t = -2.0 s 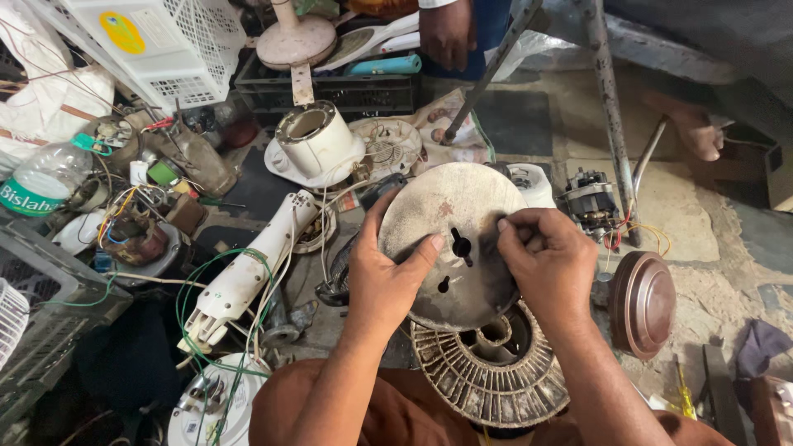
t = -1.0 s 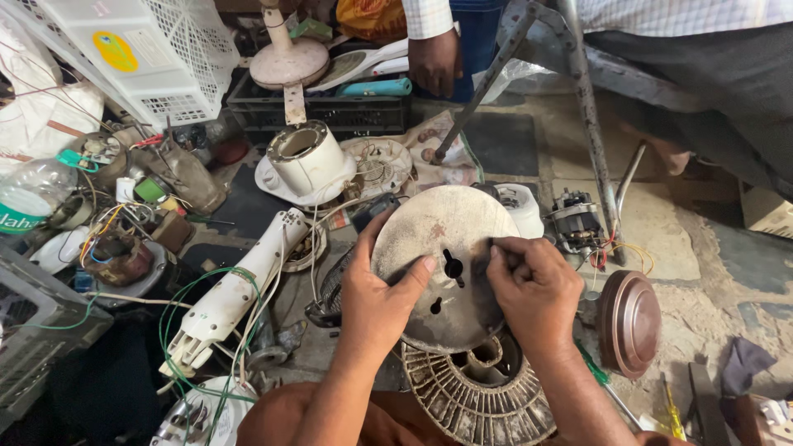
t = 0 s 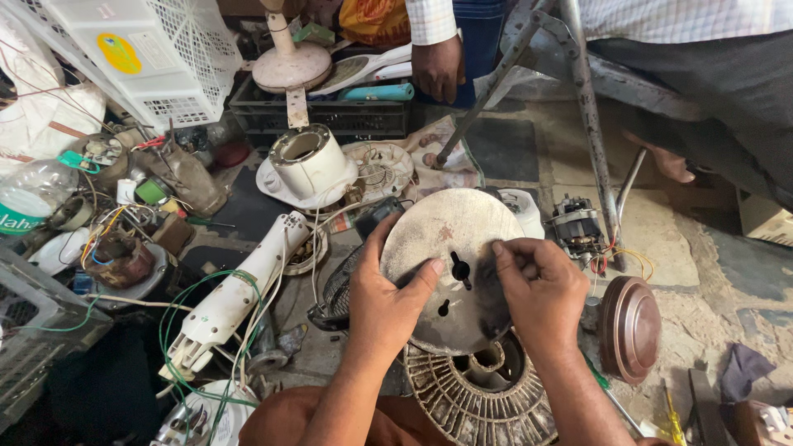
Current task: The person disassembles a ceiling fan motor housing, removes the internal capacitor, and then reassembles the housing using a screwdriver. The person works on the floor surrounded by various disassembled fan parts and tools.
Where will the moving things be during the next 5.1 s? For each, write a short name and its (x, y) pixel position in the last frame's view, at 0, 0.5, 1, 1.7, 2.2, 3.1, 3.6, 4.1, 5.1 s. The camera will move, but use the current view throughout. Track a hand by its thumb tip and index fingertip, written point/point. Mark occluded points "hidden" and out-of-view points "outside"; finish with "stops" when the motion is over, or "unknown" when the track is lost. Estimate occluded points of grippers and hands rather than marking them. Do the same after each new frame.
round fan base with metal plate: (454, 270) (456, 270) (458, 267) (464, 270) (460, 283) (440, 297) stops
left hand: (437, 264)/(405, 219) (440, 263)/(403, 217) (440, 259)/(403, 213) (448, 262)/(414, 215) (475, 260)/(462, 213) (460, 276)/(441, 241) (461, 275)/(438, 245) (457, 276)/(443, 247) (449, 278)/(435, 235)
right hand: (500, 249)/(510, 250) (505, 247)/(516, 249) (516, 244)/(520, 243) (504, 246)/(514, 251) (484, 275)/(490, 273) (471, 290)/(478, 286) (474, 281)/(474, 286) (477, 286)/(476, 290) (641, 425)/(648, 423)

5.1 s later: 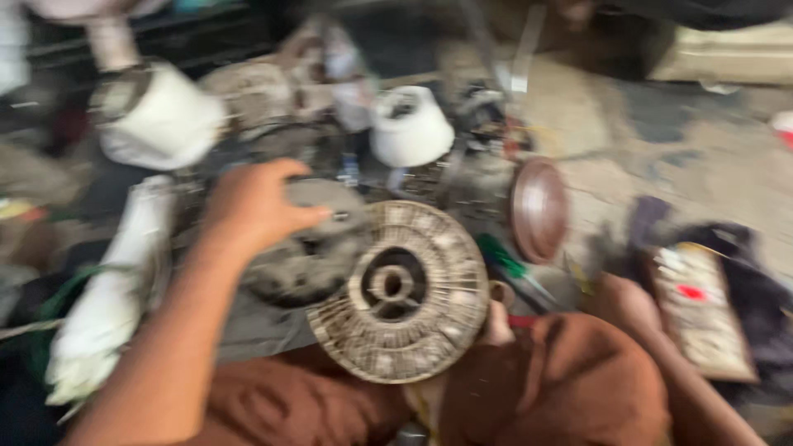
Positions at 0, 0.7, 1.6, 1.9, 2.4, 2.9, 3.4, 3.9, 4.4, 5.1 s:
round fan base with metal plate: (307, 242) (316, 246) (314, 247) (314, 248) (314, 250) (313, 249) (314, 246) (306, 236) (269, 209) (263, 217)
yellow screwdriver: hidden (378, 245) (372, 249) (373, 247) (373, 249) (366, 242) (439, 286) (414, 220) (360, 211) (359, 225)
left hand: (325, 217)/(301, 172) (342, 214)/(316, 174) (341, 217)/(317, 173) (343, 217)/(316, 172) (342, 217)/(318, 177) (342, 217)/(317, 181) (255, 185)/(215, 161) (275, 272)/(251, 255) (198, 274)/(186, 243) (193, 274)/(175, 248)
right hand: (571, 291)/(578, 287) (395, 252)/(395, 227) (394, 251)/(395, 229) (397, 250)/(399, 227) (394, 253)/(396, 235) (392, 232)/(404, 241) (429, 271)/(422, 286) (401, 223)/(399, 218) (355, 211)/(360, 225) (354, 235)/(355, 238)

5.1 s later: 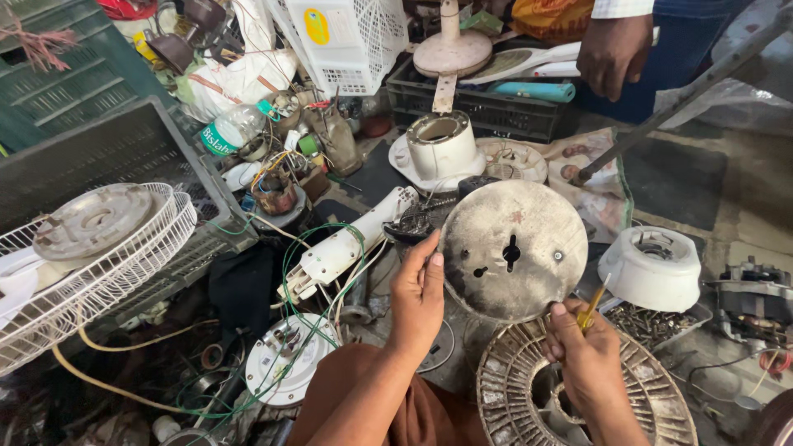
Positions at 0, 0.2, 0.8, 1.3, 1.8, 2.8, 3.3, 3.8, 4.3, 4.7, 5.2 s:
round fan base with metal plate: (513, 250) (516, 250) (515, 248) (510, 244) (502, 247) (507, 239) (533, 256) (559, 280) (584, 303) (509, 282) (504, 264)
yellow screwdriver: (593, 305) (599, 304) (600, 304) (589, 309) (580, 305) (607, 306) (751, 430) outside (711, 445) (579, 355) (570, 345)
left hand: (440, 258)/(441, 234) (445, 262)/(441, 238) (457, 280)/(439, 248) (440, 249)/(437, 233) (431, 249)/(428, 235) (431, 249)/(429, 237) (478, 262)/(473, 255) (493, 277)/(486, 270) (507, 288)/(504, 277) (437, 278)/(433, 270) (433, 268)/(428, 257)
right hand: (560, 309)/(557, 312) (563, 308)/(561, 311) (564, 307)/(566, 317) (557, 311)/(554, 309) (546, 309)/(545, 309) (564, 305)/(562, 311) (717, 419)/(703, 394) outside (655, 444)/(676, 417) (550, 354)/(553, 341) (547, 336)/(560, 339)

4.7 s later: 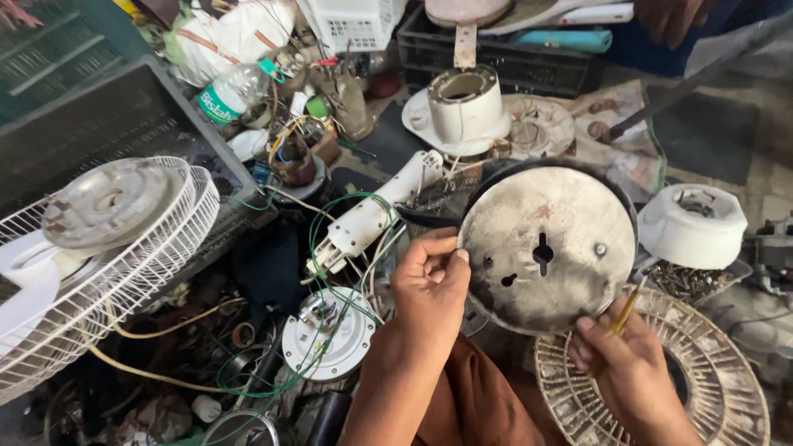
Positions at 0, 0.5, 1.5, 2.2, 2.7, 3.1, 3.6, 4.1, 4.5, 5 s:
round fan base with metal plate: (545, 250) (542, 231) (551, 232) (540, 236) (521, 231) (523, 227) (527, 228) (533, 224) (541, 222) (545, 222)
yellow screwdriver: (619, 321) (611, 311) (623, 304) (628, 298) (611, 286) (611, 280) (611, 274) (628, 264) (640, 257) (641, 255)
left hand: (463, 251)/(458, 243) (460, 241)/(454, 229) (468, 241)/(463, 238) (458, 247)/(452, 249) (444, 248)/(440, 234) (445, 235)/(441, 220) (450, 225)/(452, 213) (451, 225)/(446, 209) (459, 225)/(455, 207) (464, 222)/(463, 209)
right hand: (588, 321)/(589, 307) (585, 303)/(599, 305) (599, 305)/(604, 287) (594, 305)/(600, 285) (578, 292)/(584, 273) (577, 286)/(587, 275) (586, 269)/(580, 267) (603, 255)/(600, 262) (616, 250)/(615, 261) (620, 245)/(619, 258)

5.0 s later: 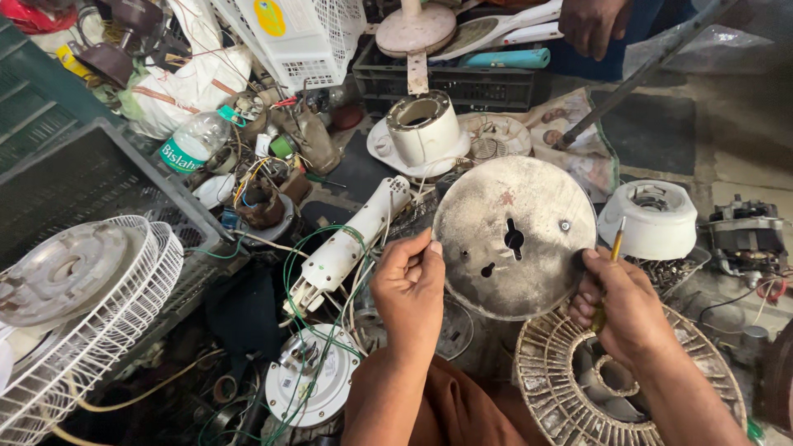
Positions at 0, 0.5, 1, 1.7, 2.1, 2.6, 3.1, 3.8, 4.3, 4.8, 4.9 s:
round fan base with metal plate: (514, 238) (515, 232) (520, 236) (557, 231) (570, 278) (574, 279) (568, 270) (565, 279) (564, 282) (565, 292) (563, 298)
yellow screwdriver: (611, 263) (614, 259) (617, 263) (642, 261) (640, 282) (665, 285) (655, 284) (651, 284) (657, 287) (661, 302) (657, 300)
left hand: (434, 245)/(432, 232) (435, 241)/(431, 227) (441, 246)/(438, 233) (479, 219)/(477, 209) (506, 287)/(500, 283) (508, 300)/(502, 296) (505, 276)/(501, 268) (501, 294)/(496, 290) (563, 331)/(555, 308) outside outside
right hand: (591, 255)/(590, 267) (594, 251)/(592, 264) (599, 253)/(596, 266) (624, 259)/(616, 282) (624, 280)/(615, 300) (629, 277)/(629, 287) (617, 283)/(623, 295) (620, 281)/(619, 293) (627, 279)/(622, 294) (624, 283)/(618, 296) (624, 286)/(616, 298)

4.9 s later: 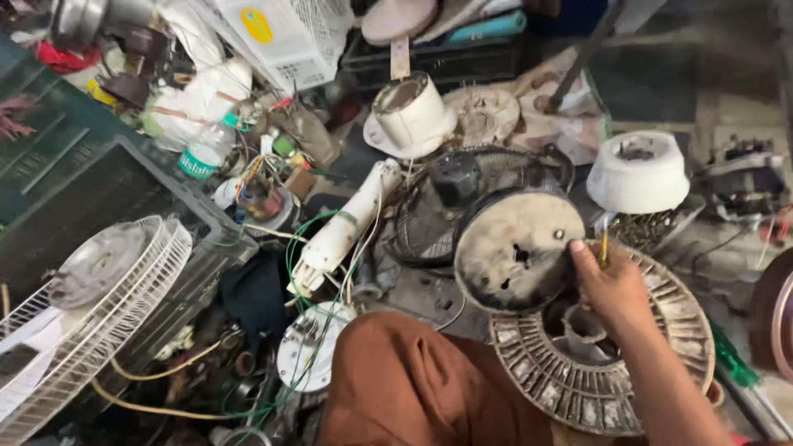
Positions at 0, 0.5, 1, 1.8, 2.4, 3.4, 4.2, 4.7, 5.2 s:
round fan base with metal plate: (519, 250) (509, 240) (521, 245) (472, 206) (456, 192) (451, 193) (438, 194) stops
yellow screwdriver: (605, 245) (587, 236) (605, 240) (552, 219) (541, 222) (551, 216) (445, 237) (451, 231) (479, 207)
brown patterned cloth: hidden (492, 378) (454, 387) (396, 401) hidden hidden hidden hidden hidden
left hand: (430, 417)/(439, 390) (386, 406)/(393, 370) (400, 344)/(398, 304) (432, 252)/(406, 212) (391, 209)/(385, 180) (385, 219)/(377, 186) (380, 223)/(382, 190) (378, 222)/(380, 189) (386, 224)/(386, 190)
right hand: (571, 234)/(570, 246) (563, 235)/(564, 249) (580, 241)/(580, 256) (531, 218)/(534, 243) (520, 214)/(521, 245) (510, 217)/(549, 177) (434, 243)/(446, 195) (426, 241)/(441, 201) (441, 228)/(456, 216)

